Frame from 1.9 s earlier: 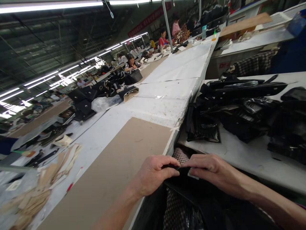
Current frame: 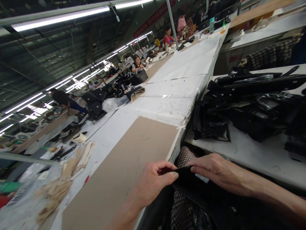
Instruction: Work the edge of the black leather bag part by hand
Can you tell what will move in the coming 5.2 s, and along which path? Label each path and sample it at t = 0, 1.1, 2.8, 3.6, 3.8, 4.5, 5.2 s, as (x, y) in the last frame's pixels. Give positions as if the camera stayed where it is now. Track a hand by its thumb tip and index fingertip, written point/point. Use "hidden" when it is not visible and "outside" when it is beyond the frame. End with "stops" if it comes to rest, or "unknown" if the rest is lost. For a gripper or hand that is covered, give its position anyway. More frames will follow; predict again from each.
black leather bag part: (210, 203) (220, 214) hidden hidden (197, 176) (200, 197) (190, 206)
left hand: (178, 176)/(179, 176) (180, 181)/(180, 176) (169, 160)/(169, 158) unknown

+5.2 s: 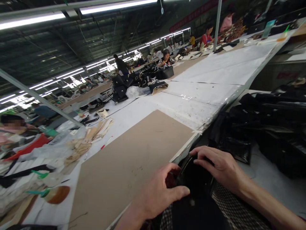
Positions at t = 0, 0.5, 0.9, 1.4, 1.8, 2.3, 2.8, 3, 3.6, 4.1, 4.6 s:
black leather bag part: (194, 199) (191, 201) (190, 198) (194, 201) (195, 195) (194, 195) (195, 196) (196, 199) (205, 197) (199, 193) (198, 197)
left hand: (188, 192)/(184, 175) (178, 181)/(182, 178) (177, 179)/(176, 188) (188, 170)/(186, 175) (188, 168)/(190, 174) (189, 167)/(188, 174) (196, 169)/(197, 170) (195, 165)/(196, 169) (179, 162)/(188, 158) (190, 164)/(198, 160) (194, 157)/(197, 161)
right hand: (197, 159)/(201, 164) (195, 156)/(199, 160) (194, 159)/(197, 163) (196, 162)/(198, 167) (203, 167)/(199, 168) (205, 169)/(204, 173) (206, 167)/(212, 173) (206, 161)/(214, 164) (218, 196)/(230, 216) (219, 193)/(215, 175) (218, 189)/(212, 171)

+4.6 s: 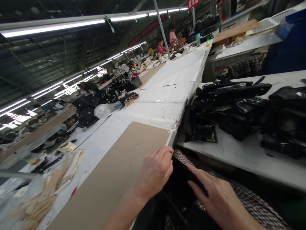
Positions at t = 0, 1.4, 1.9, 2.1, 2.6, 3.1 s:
black leather bag part: (182, 198) (183, 196) (184, 198) (186, 197) (193, 202) (186, 206)
left hand: (170, 160)/(173, 162) (170, 161)/(171, 167) (169, 160)/(171, 165) (171, 160)/(172, 165) (176, 163)/(176, 168) (171, 169)/(173, 177)
right hand: (196, 180)/(188, 165) (189, 170)/(192, 177) (188, 168)/(190, 165) (188, 173)/(182, 171) (196, 182)/(189, 182) (180, 172)/(170, 163)

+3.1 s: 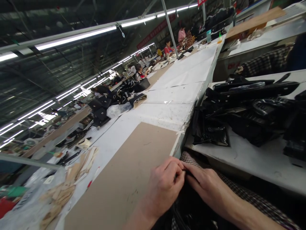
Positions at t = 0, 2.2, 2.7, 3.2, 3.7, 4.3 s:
black leather bag part: (194, 210) hidden hidden (202, 189) (198, 201) (196, 200)

